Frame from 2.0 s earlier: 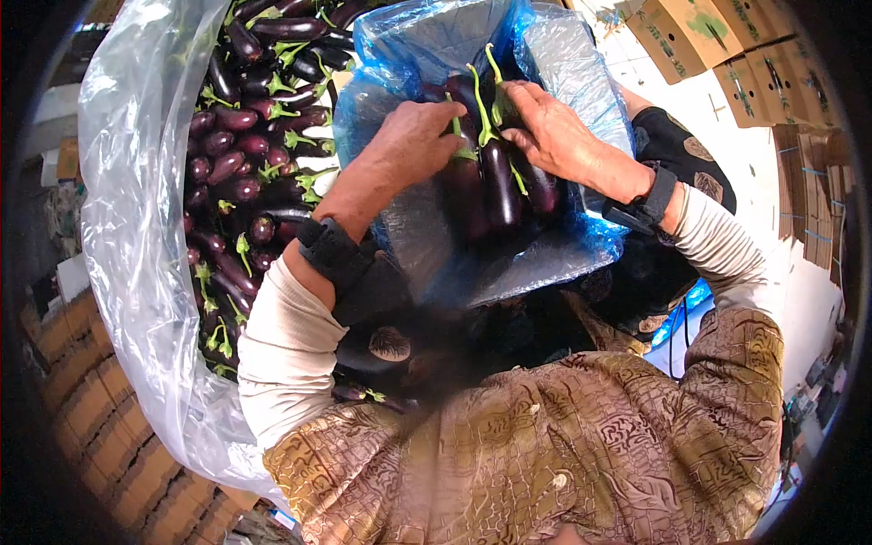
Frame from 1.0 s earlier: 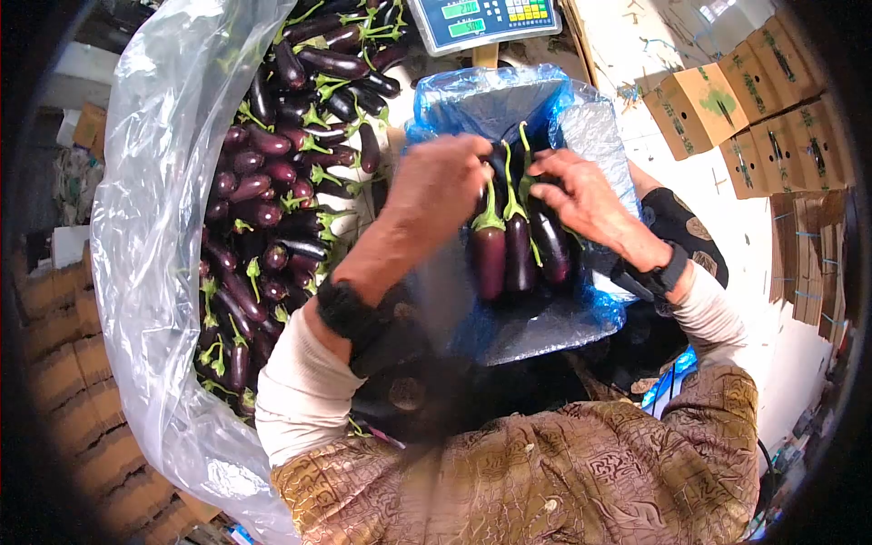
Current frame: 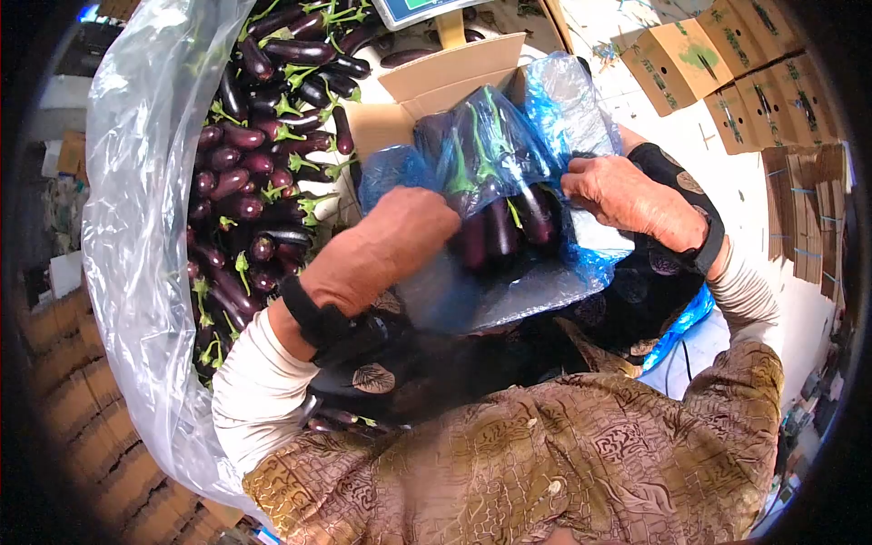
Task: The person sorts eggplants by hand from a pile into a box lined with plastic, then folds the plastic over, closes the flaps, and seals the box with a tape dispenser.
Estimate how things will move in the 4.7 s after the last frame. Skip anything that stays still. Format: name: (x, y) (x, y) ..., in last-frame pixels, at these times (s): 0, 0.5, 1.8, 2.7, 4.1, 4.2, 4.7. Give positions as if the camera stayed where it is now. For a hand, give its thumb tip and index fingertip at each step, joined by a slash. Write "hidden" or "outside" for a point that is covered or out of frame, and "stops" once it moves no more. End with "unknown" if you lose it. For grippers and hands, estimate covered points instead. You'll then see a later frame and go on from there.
blue plastic liner: (497, 184) (509, 189) (508, 228) (538, 233) (491, 182) (490, 179) (479, 177)
left hand: (430, 230)/(431, 232) (504, 174)/(507, 139) (437, 329)/(425, 263) (504, 175)/(510, 168) (458, 60)/(460, 48) (439, 55)/(448, 34) (439, 72)/(441, 45)
right hand: (587, 201)/(581, 193) (601, 102)/(611, 77) (604, 247)/(602, 239) (588, 183)/(569, 136) (477, 134)/(473, 125) (495, 145)/(495, 144) (515, 161)/(504, 137)

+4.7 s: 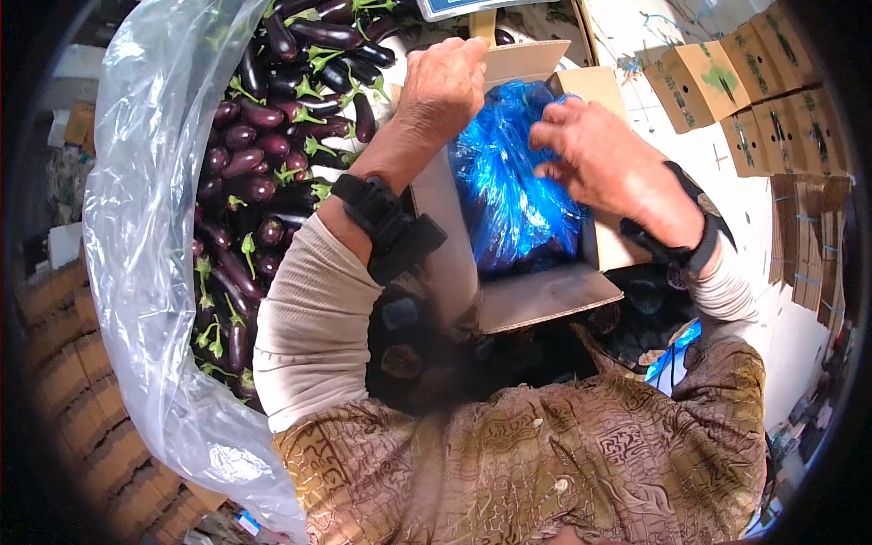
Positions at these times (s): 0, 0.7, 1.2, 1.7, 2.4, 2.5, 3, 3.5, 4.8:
cardboard box: (518, 188) (520, 190) (520, 186) (520, 196) (529, 192) (528, 192) (510, 191) (498, 195) (548, 131)
blue plastic liner: (515, 177) (515, 183) (517, 175) (555, 203) stops
left hand: (482, 68)/(487, 41) (486, 69)/(485, 42) (495, 74)/(490, 47) (514, 150)/(514, 124) (517, 230)/(521, 132) (514, 230)/(517, 131) (513, 230)/(516, 137) (392, 98)/(376, 92) (459, 79)/(483, 89)
right hand: (552, 165)/(543, 140) (534, 86)/(522, 72) (553, 160)/(558, 151) (581, 225)/(571, 191) (565, 220)/(577, 161) (630, 151)/(641, 125) (567, 204)/(574, 144) (541, 198)/(567, 145) (677, 100)/(656, 101)

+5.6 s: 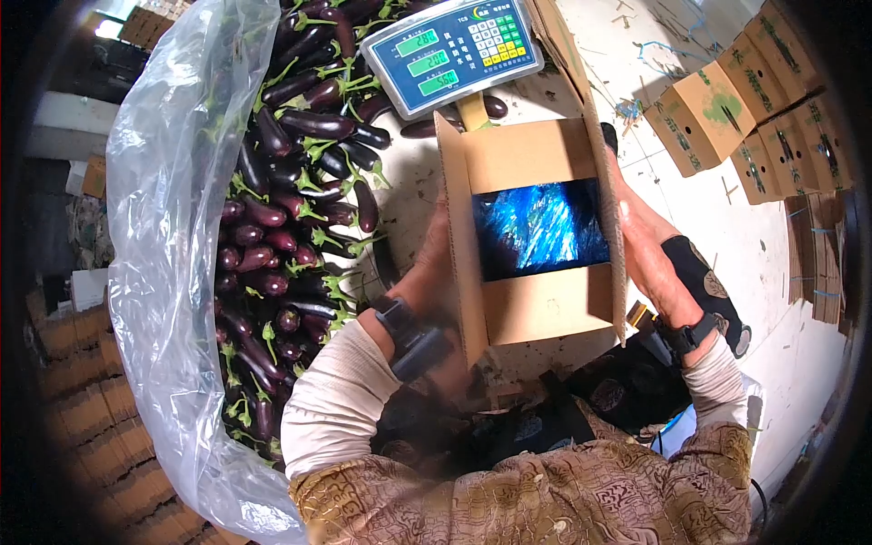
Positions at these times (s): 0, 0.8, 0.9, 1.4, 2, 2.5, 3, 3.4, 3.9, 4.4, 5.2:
cardboard box: (537, 232) (543, 255) (541, 254) (549, 257) (539, 253) (545, 268) (543, 274) (542, 277) (541, 256) (543, 254) (547, 252)
yellow tape dispenser: (640, 316) (640, 316) (640, 316) (640, 316) (640, 316) (640, 316) (640, 316) (640, 316) (640, 316) (684, 315) (625, 232)
left hand: (448, 179)/(496, 192) (546, 229)/(514, 182) (543, 220)/(516, 174) (546, 223)/(529, 172) (538, 223)/(538, 173) (555, 222)/(538, 159) (548, 188)/(540, 145) (541, 190)/(536, 151) (543, 175)/(542, 142) (544, 175)/(543, 140) (570, 206)/(556, 228)
right hand: (623, 201)/(602, 184) (567, 256)/(602, 198) (566, 258)/(603, 201) (577, 258)/(599, 193) (568, 210)/(569, 151) (573, 209)/(583, 139) (573, 205)/(579, 145) (568, 212)/(574, 149) (653, 306)/(663, 278) (682, 329)/(687, 301) (627, 278)/(636, 209)

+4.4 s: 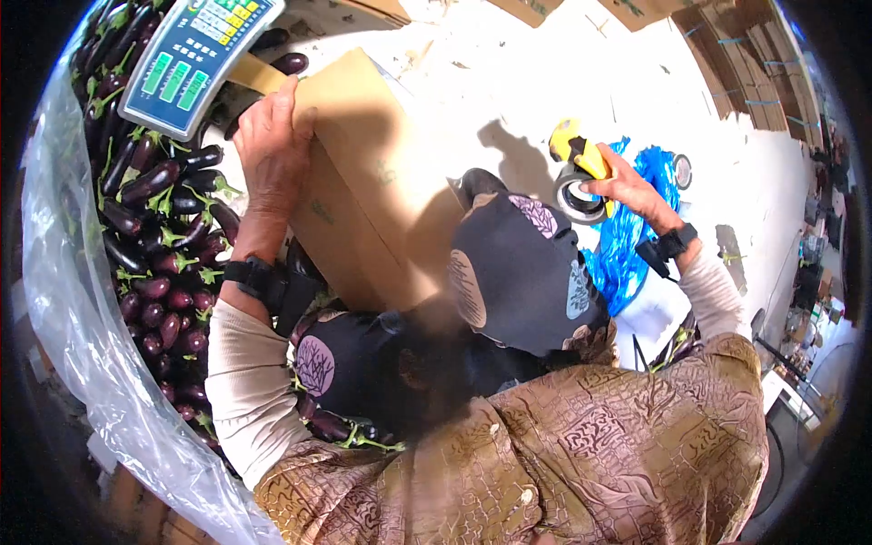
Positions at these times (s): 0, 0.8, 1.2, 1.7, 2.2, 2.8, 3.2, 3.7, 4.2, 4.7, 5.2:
cardboard box: (371, 184) (374, 180) (374, 180) (374, 180) (374, 180) (338, 198) (312, 218) (299, 211) (338, 181) (348, 207) (348, 206)
yellow tape dispenser: (582, 170) (357, 131) (311, 188) (301, 214) (317, 202) (319, 203) (317, 205) (325, 202) (336, 201) stops
left hand: (310, 112)/(291, 78) (224, 167)/(257, 186) (247, 209)/(275, 209) (232, 261)/(243, 269) (261, 240)/(276, 252) (321, 204)/(320, 209) (305, 203)/(305, 200) (233, 158)/(222, 141) (312, 117)/(278, 98) (306, 113)/(287, 93) (313, 129)/(301, 105)
right hand: (584, 189)/(578, 153) (394, 183)/(347, 96) (362, 202)/(294, 146) (355, 210)/(291, 180) (383, 199)/(308, 165) (379, 195)/(312, 163) (382, 195)/(309, 169) (372, 196)/(310, 163) (389, 197)/(328, 155) (371, 175)/(315, 151) (367, 183)/(317, 164)

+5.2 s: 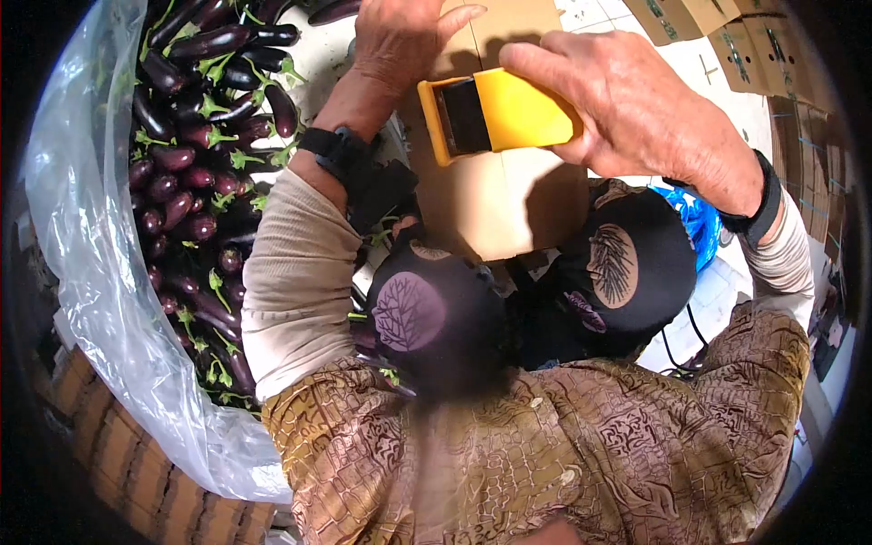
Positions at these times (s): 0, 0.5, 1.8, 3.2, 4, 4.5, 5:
cardboard box: (490, 129) (493, 116) (432, 107) (434, 104) (440, 102) (446, 99) (418, 116)
yellow tape dispenser: (497, 114) (643, 113) (382, 91) (594, 109) (575, 121) (421, 90) (515, 91)
left hand: (474, 35)/(472, 5) (472, 15)/outside (347, 67)/(364, 61) (343, 68)/(343, 67) (346, 65)/(386, 79) (346, 42)/(376, 33) (326, 78)/(333, 76)
right hand: (554, 117)/(523, 70) (667, 137)/(661, 90) (439, 93)/(413, 52) (617, 132)/(625, 99) (580, 136)/(585, 102) (508, 91)/(478, 46) (572, 109)/(555, 57)

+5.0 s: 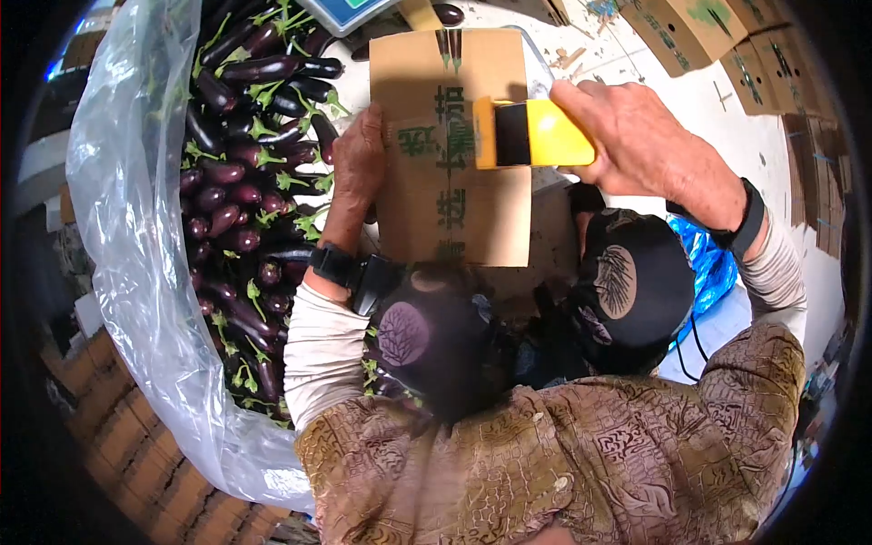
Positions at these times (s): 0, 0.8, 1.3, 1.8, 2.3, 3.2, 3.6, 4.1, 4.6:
cardboard box: (452, 153) (442, 144) (446, 145) (450, 144) (445, 145) (521, 169) (463, 154) (515, 164) (458, 192)
yellow tape dispenser: (531, 134) (628, 166) (609, 165) (550, 140) (551, 135) (622, 113) (593, 106) (674, 134) (543, 112)
left hand: (372, 115)/(377, 113) (371, 103)/(368, 122) (372, 103)/(372, 121) (376, 105)/(377, 114) (367, 105)/(386, 113) (421, 179)/(432, 185) (376, 158)/(398, 166) (429, 117)/(407, 87) (432, 101)/(478, 108)
right hand: (579, 147)/(563, 103) (632, 182)/(639, 154) (626, 182)/(630, 157) (556, 149)/(553, 137) (557, 147)/(553, 134) (629, 88)/(606, 99) (603, 91)/(578, 71) (695, 139)/(665, 98) (544, 184)/(556, 97)

